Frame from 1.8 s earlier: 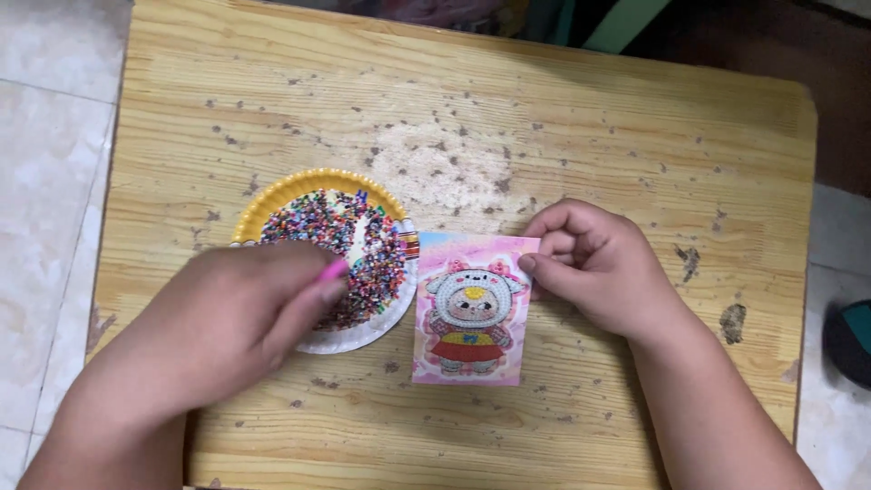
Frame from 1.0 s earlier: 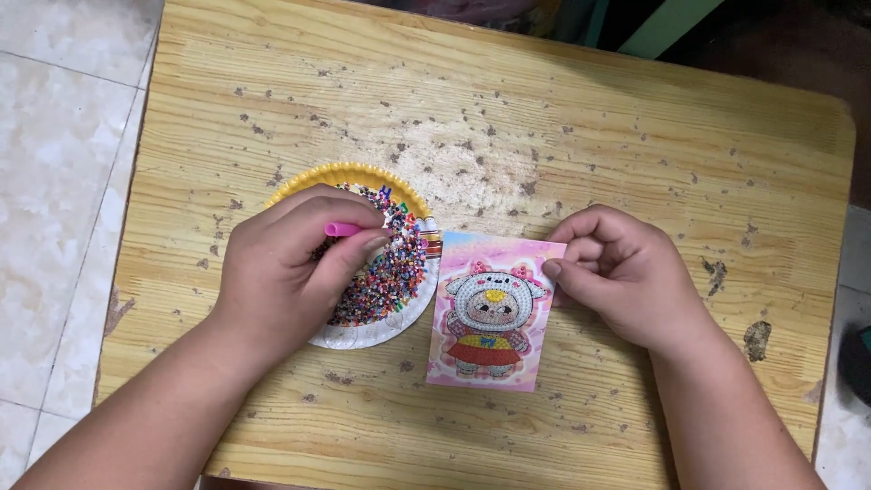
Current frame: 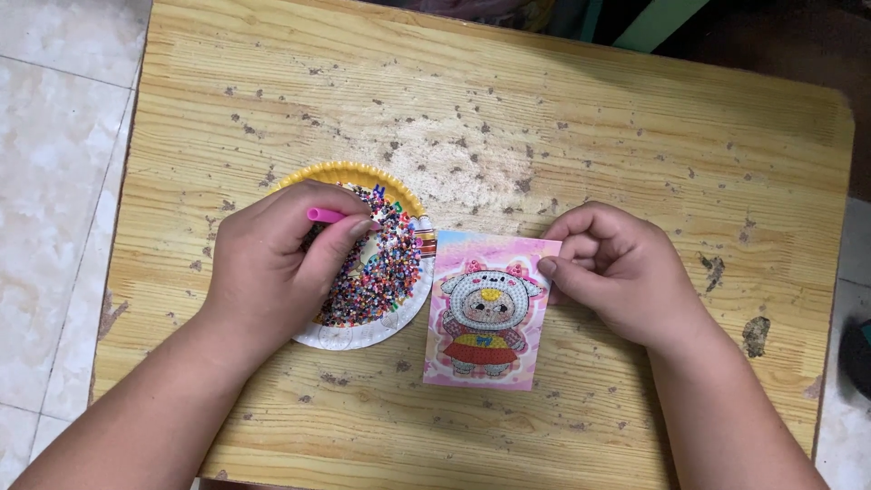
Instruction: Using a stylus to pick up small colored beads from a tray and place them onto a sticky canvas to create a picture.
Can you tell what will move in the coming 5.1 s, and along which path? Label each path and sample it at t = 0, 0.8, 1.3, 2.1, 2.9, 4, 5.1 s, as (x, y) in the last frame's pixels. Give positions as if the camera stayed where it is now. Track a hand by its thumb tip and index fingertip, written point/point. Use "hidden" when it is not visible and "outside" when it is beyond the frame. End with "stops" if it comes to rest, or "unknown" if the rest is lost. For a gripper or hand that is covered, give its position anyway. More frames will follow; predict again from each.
pink stylus pen: (333, 218) (420, 336) (445, 344) (445, 345) (440, 340) (349, 219) (451, 339)
left hand: (363, 219)/(361, 219) (424, 342)/(450, 319) (450, 351)/(472, 330) (449, 352)/(473, 329) (445, 350)/(465, 330) (365, 226)/(364, 220) (444, 347)/(472, 330)

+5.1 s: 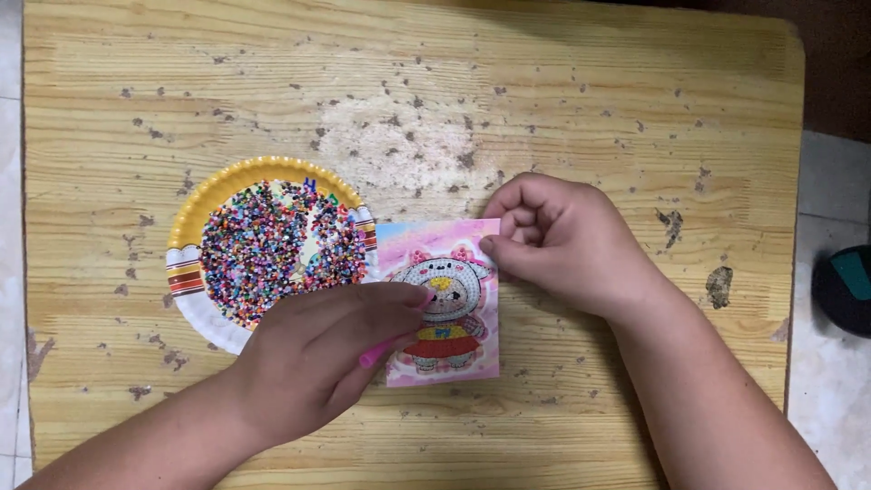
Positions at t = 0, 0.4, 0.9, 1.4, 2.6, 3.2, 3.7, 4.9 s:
pink stylus pen: (392, 336) (395, 330) (391, 325) (394, 324) (71, 165) (188, 199) (206, 199) (241, 218)
left hand: (384, 346)/(416, 323) (394, 342)/(415, 320) (394, 333)/(414, 310) (395, 331)/(416, 309) (93, 165)/(156, 193) (218, 218)/(219, 256) (222, 193)/(234, 206) (254, 207)/(261, 231)

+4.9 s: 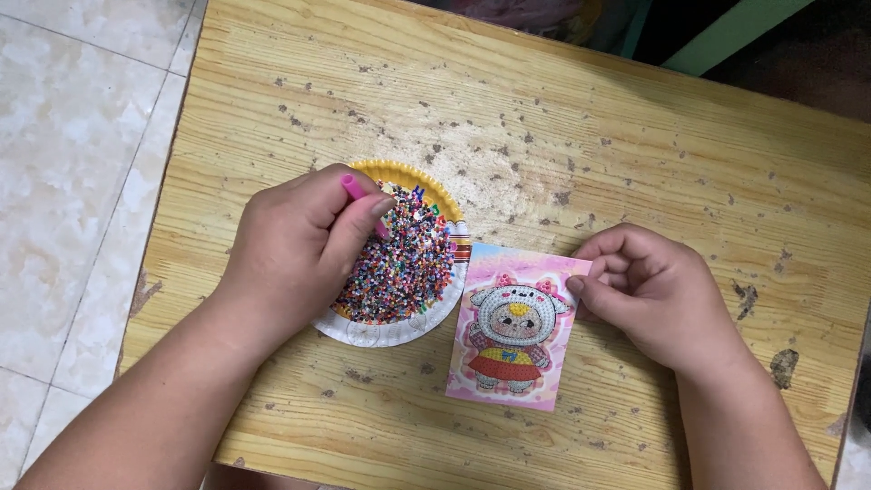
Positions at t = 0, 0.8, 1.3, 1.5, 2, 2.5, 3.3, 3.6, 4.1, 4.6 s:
pink stylus pen: (365, 207) (360, 204) (360, 198) (353, 197) (487, 341) (493, 343) (495, 338) (497, 338) (315, 207) (330, 208)
left hand: (380, 200)/(377, 222) (377, 195)/(376, 222) (375, 190)/(374, 216) (363, 186)/(374, 212) (483, 356)/(508, 329) (487, 352)/(510, 330) (489, 355)/(512, 329) (490, 350)/(512, 328) (324, 170)/(352, 217) (351, 189)/(335, 237)

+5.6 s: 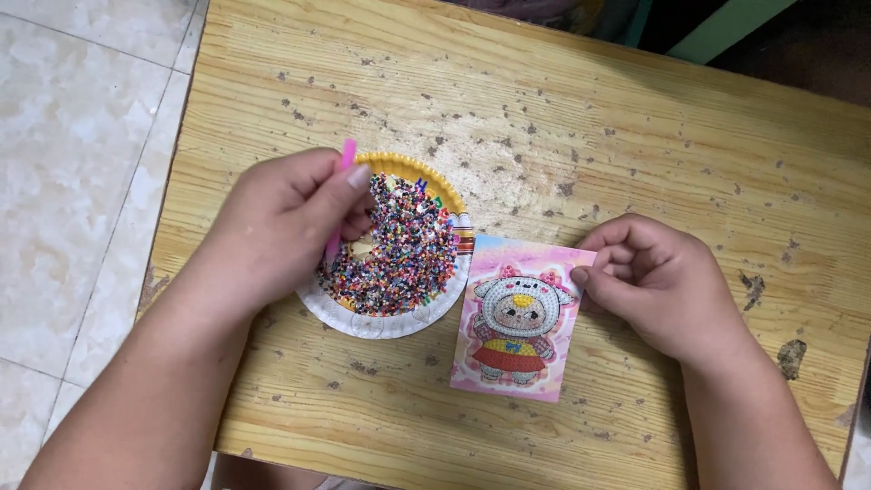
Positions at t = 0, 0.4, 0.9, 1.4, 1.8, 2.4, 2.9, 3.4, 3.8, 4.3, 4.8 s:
pink stylus pen: (340, 201) (343, 188) (356, 228) (328, 188) (339, 204) (311, 175) (342, 215) (333, 189) (347, 216) (364, 241) (328, 193)
left hand: (365, 173)/(367, 216) (368, 180)/(362, 212) (385, 209)/(383, 249) (346, 160)/(336, 217) (367, 178)/(363, 233) (333, 153)/(327, 197) (373, 189)/(384, 228) (356, 175)/(335, 221) (376, 207)/(355, 253) (398, 222)/(394, 267) (353, 164)/(351, 208)

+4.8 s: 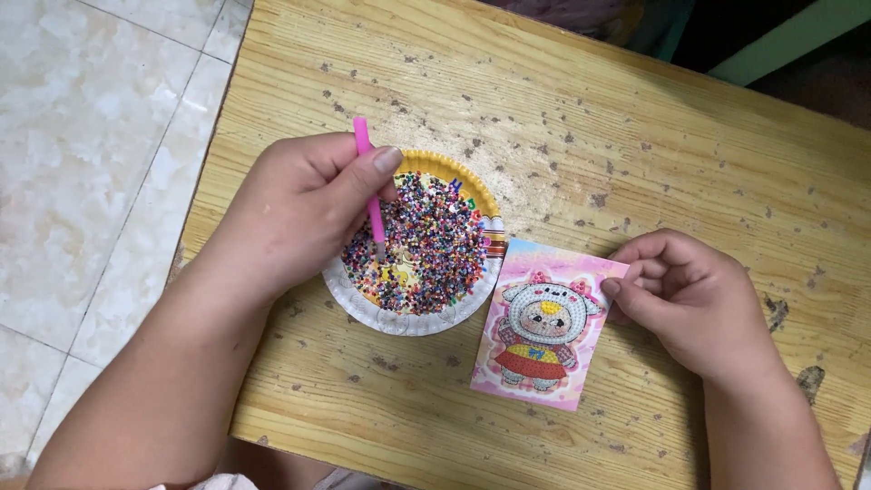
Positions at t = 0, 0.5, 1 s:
pink stylus pen: (370, 186) (414, 215) (420, 218)
left hand: (398, 160)/(391, 203) (438, 209)/(423, 244) (444, 217)/(425, 247)

